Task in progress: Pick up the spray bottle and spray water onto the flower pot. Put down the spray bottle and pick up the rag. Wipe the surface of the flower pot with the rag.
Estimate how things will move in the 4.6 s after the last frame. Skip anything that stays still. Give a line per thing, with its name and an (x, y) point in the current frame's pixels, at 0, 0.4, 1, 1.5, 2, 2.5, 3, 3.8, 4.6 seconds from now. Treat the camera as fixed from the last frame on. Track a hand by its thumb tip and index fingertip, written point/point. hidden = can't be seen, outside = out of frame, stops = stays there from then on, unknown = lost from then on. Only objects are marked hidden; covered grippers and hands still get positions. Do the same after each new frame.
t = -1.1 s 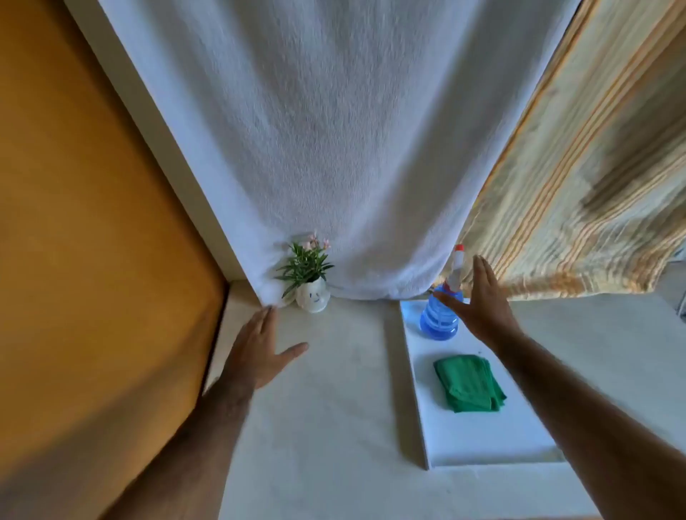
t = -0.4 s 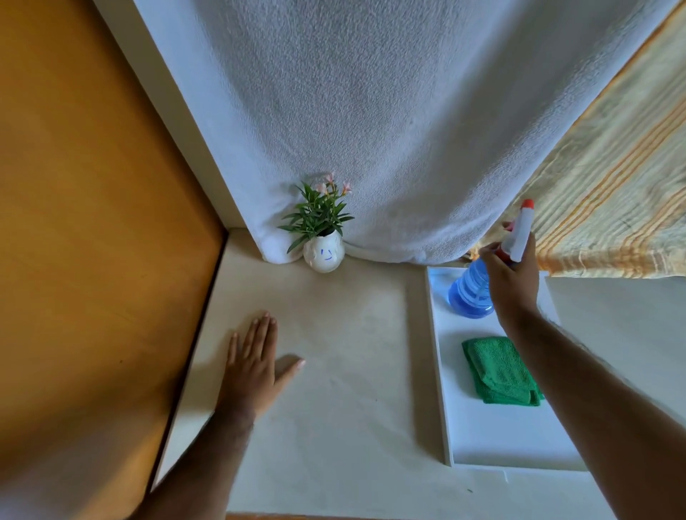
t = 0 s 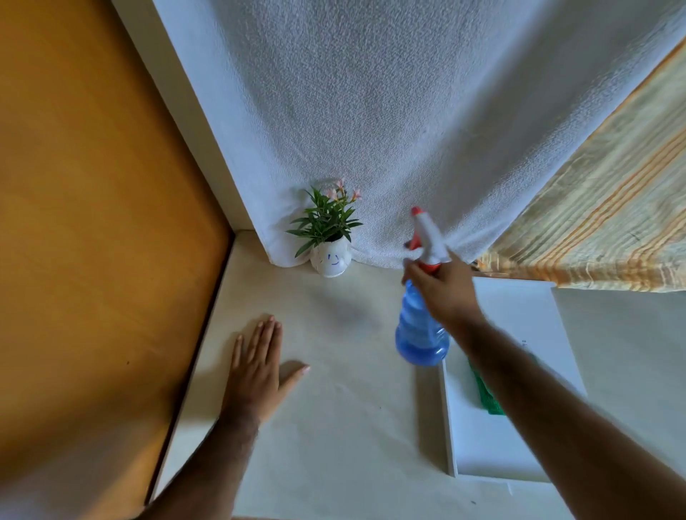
blue spray bottle: (424, 303) (379, 344) (377, 343) (380, 342) (484, 272) (488, 285) (494, 284) stops
green rag: (489, 395) (489, 395) (489, 395) (489, 395) (489, 395) (489, 395) (489, 395) (386, 300) (340, 271)
right hand: (407, 263)/(410, 249) (351, 298)/(352, 299) (350, 295)/(358, 303) (357, 295)/(360, 295) (489, 229)/(505, 221) (486, 243)/(509, 231) (465, 377)/(516, 335) (404, 321)/(401, 287) (341, 299)/(342, 267)

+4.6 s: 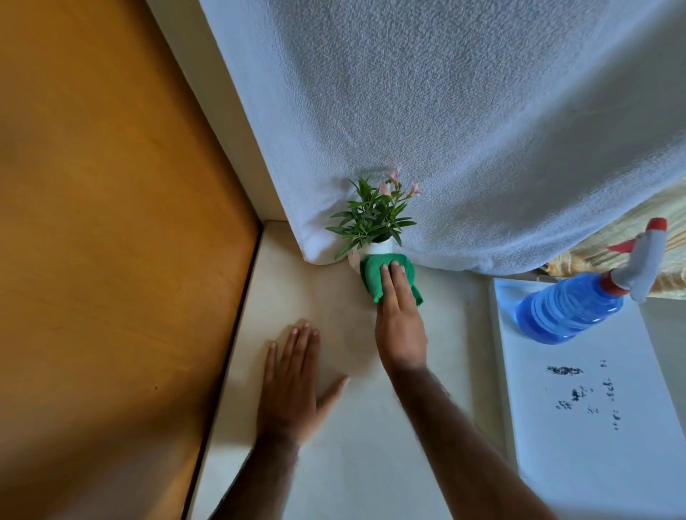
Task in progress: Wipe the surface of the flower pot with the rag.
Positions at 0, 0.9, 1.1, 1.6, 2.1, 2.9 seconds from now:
green rag: (388, 277) (375, 278) (374, 271) (381, 287) (382, 276) (449, 321)
right hand: (387, 306)/(389, 270) (386, 296)/(370, 272) (384, 287)/(367, 263) (390, 302)/(371, 278) (406, 287)/(388, 262) (472, 343)/(458, 301)

